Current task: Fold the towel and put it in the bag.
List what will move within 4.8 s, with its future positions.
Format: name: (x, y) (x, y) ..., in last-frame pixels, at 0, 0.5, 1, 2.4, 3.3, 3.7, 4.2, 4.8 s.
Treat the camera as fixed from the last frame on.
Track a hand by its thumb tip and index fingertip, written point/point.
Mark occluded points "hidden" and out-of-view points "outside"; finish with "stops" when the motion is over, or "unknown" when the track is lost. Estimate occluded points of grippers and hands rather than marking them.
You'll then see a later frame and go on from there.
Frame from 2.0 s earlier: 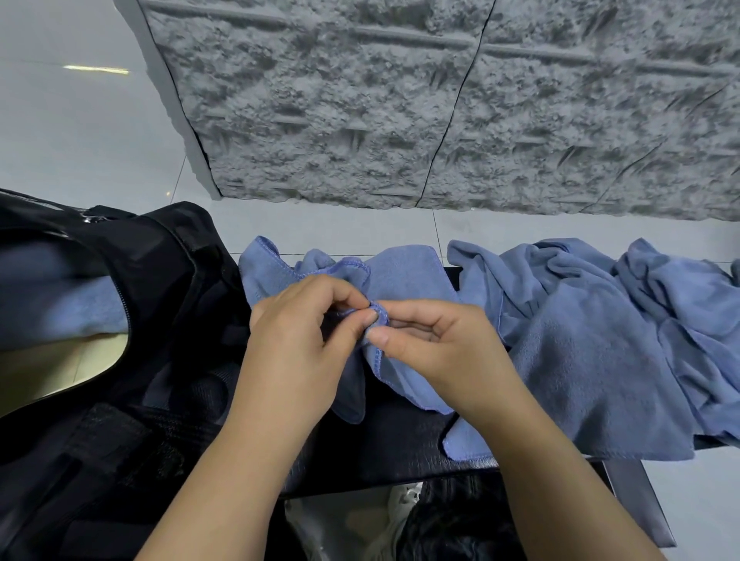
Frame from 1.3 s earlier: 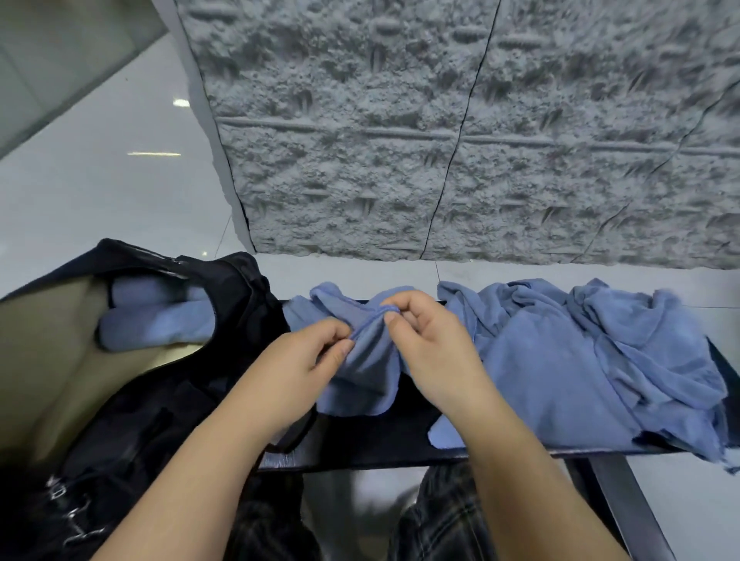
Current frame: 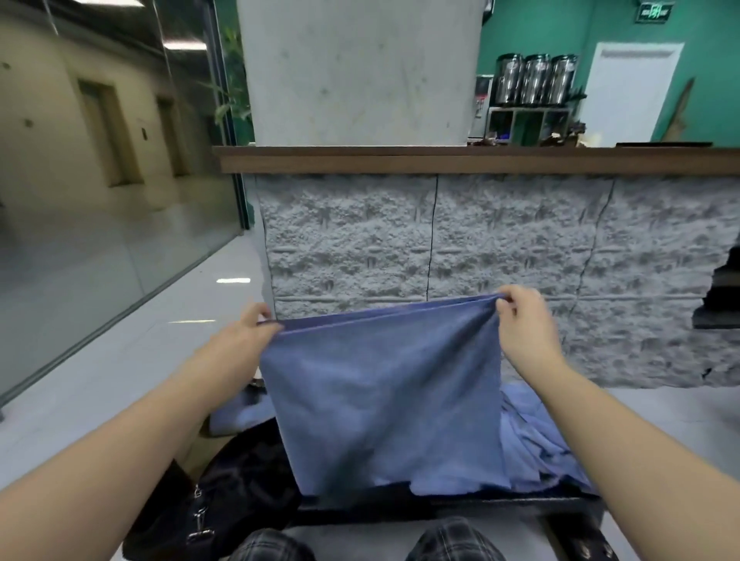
blue towel: (387, 399) (373, 390) (381, 416) (359, 476) (366, 400) (368, 434) (365, 432) (364, 456)
left hand: (273, 332)/(282, 325) (224, 369)/(232, 364) (257, 344)/(251, 344) (371, 373)/(358, 373) (329, 342)/(337, 332) (317, 379)/(326, 376) (321, 405)/(317, 401) (331, 405)/(328, 407)
right hand: (501, 303)/(490, 305) (495, 316)/(485, 317) (502, 322)/(500, 338) (364, 369)/(349, 375) (422, 335)/(421, 340) (424, 350)/(424, 352) (415, 379)/(415, 382) (405, 401)/(403, 401)

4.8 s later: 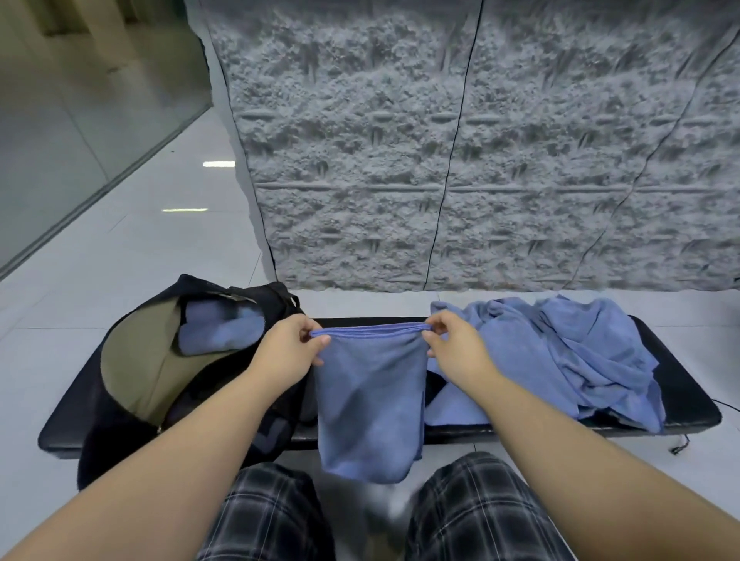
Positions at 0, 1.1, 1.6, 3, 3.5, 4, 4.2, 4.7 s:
blue towel: (370, 400) (372, 371) (367, 367) (366, 361) (366, 362) (367, 369) stops
left hand: (325, 336)/(321, 339) (352, 345)/(350, 325) (348, 434)/(340, 410) (336, 399)/(356, 392) (344, 396)/(357, 389) (335, 419)/(339, 404) (337, 418)/(342, 408) (326, 430)/(343, 408)
right hand: (425, 330)/(423, 331) (399, 335)/(399, 325) (398, 404)/(411, 403) (406, 378)/(403, 393) (401, 412)/(415, 411) (422, 421)/(426, 420) (410, 403)/(411, 399) (427, 414)/(421, 414)

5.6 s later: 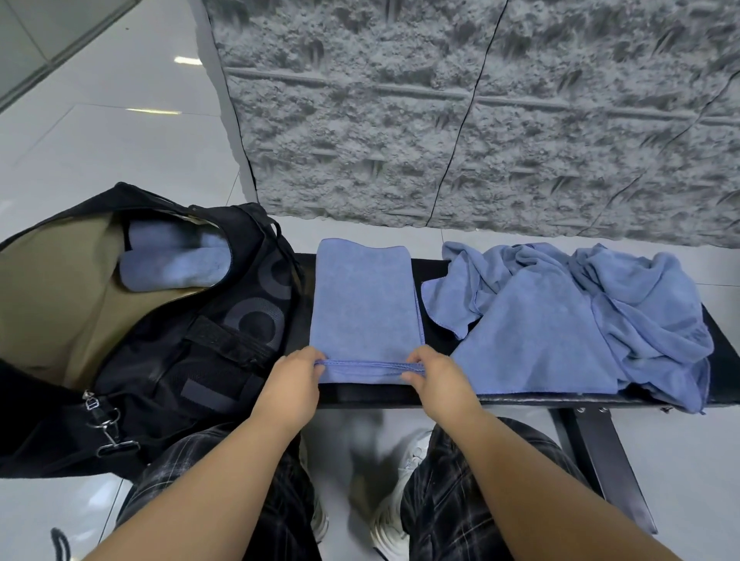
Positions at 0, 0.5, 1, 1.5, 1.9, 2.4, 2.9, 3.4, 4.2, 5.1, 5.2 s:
blue towel: (365, 312) (366, 311) (366, 306) (363, 305) (364, 300) (363, 299) (364, 309) (364, 303) (368, 325) (373, 342) (371, 347)
left hand: (315, 360)/(323, 360) (303, 405)/(324, 396) (310, 403)/(335, 368) (326, 340)/(341, 329) (337, 362)/(344, 347) (349, 336)/(345, 318) (348, 335)/(338, 335) (359, 341)/(342, 332) (364, 335)/(352, 333) (360, 355)/(356, 341) (359, 350)/(355, 344)
right hand: (406, 366)/(408, 364) (427, 371)/(405, 359) (410, 389)/(403, 370) (420, 347)/(405, 337) (414, 362)/(403, 356) (400, 334)/(396, 331) (404, 342)/(396, 344) (379, 350)/(377, 333) (362, 364)/(372, 342) (380, 347)/(393, 352) (381, 346)/(393, 350)

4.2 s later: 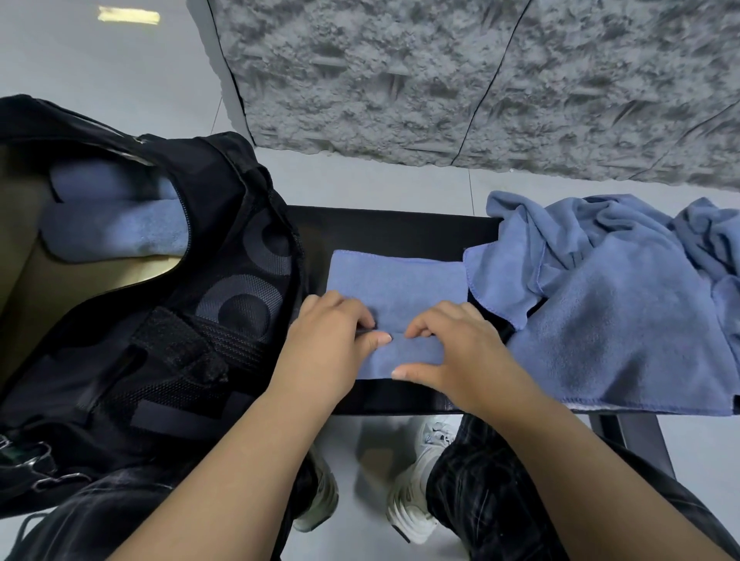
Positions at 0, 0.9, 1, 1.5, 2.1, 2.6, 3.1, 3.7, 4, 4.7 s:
blue towel: (397, 315) (402, 336) (399, 344) (397, 341) (396, 323) (400, 283) (373, 257) (249, 159) (217, 149) (204, 256)
left hand: (391, 328)/(374, 323) (385, 355)/(379, 334) (384, 349)/(377, 337) (381, 322)/(357, 321) (374, 314)/(349, 275) (362, 289)/(325, 275) (357, 255)/(336, 221) (15, 134)/outside outside outside
right hand: (389, 369)/(402, 336) (413, 345)/(429, 350) (414, 344)/(430, 349) (405, 363)/(401, 326) (389, 364)/(368, 298) (391, 288)/(393, 273) (308, 276)/(324, 225) outside/(128, 84) (10, 130)/(109, 96) (146, 277)/(113, 224)

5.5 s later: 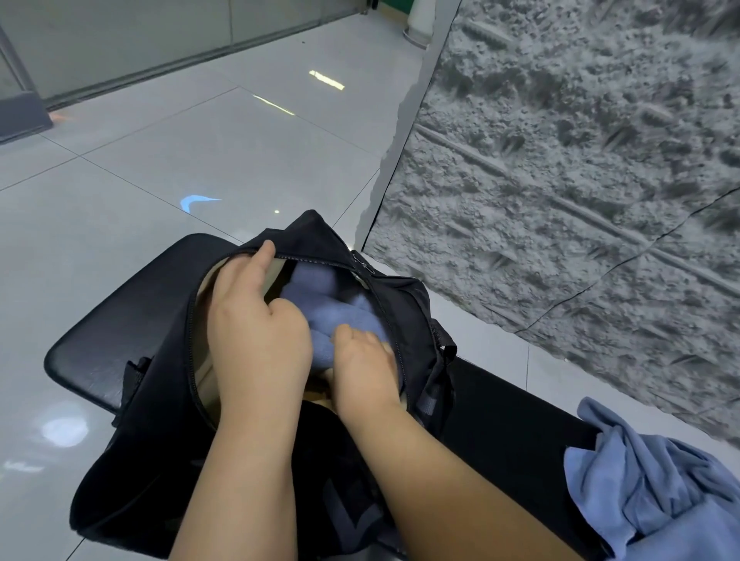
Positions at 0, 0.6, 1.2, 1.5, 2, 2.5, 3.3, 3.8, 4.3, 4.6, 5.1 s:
blue towel: (324, 350) (330, 350) (335, 354) (336, 347) (277, 345) stops
blue towel: (676, 520) (676, 520) (676, 520) (676, 520) (676, 520) (676, 520) outside outside (688, 498) (650, 485) (655, 469)
left hand: (260, 307)/(258, 236) (289, 326)/(309, 306) (326, 371)/(321, 320) (328, 359)/(320, 322) (334, 329)/(346, 299) (464, 341)/(472, 318) (594, 466)/(600, 421) (588, 468)/(599, 425) (592, 472)/(562, 461) (537, 470)/(538, 465) (573, 433)/(552, 386)
right hand: (338, 362)/(333, 340) (349, 356)/(347, 334) (369, 353)/(362, 347) (372, 382)/(366, 358) (364, 353)/(350, 305) (524, 423)/(525, 381) (736, 541)/outside (685, 476)/(680, 476) (597, 450)/(592, 448) (653, 459)/(665, 464) (558, 441)/(549, 424)

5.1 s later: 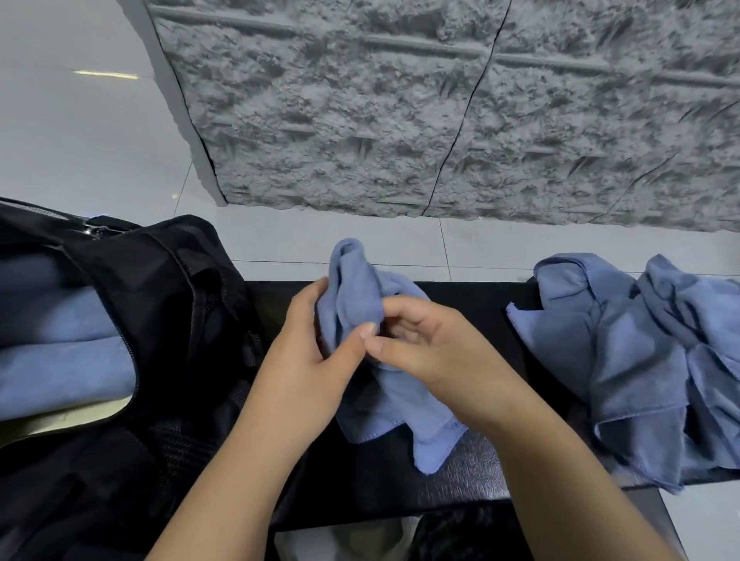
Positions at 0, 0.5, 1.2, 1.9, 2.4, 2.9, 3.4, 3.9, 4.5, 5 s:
blue towel: (379, 353) (347, 335) (408, 312) (399, 338) (400, 339) (396, 336) (398, 339) (414, 354) hidden hidden
left hand: (373, 324)/(347, 278) (315, 288)/(319, 282) (343, 351)/(350, 350) (339, 327)/(348, 273) (364, 331)/(373, 334) (357, 316)/(372, 319) (357, 326)/(358, 315) (359, 311)/(364, 314) (379, 379)/(326, 449) unknown
right hand: (361, 341)/(353, 325) (363, 359)/(394, 364) (434, 270)/(417, 275) (375, 310)/(366, 297) (369, 324)/(348, 295) (373, 309)/(352, 315) (375, 317)/(372, 333) (360, 314)/(337, 319) (678, 161)/(725, 235) unknown

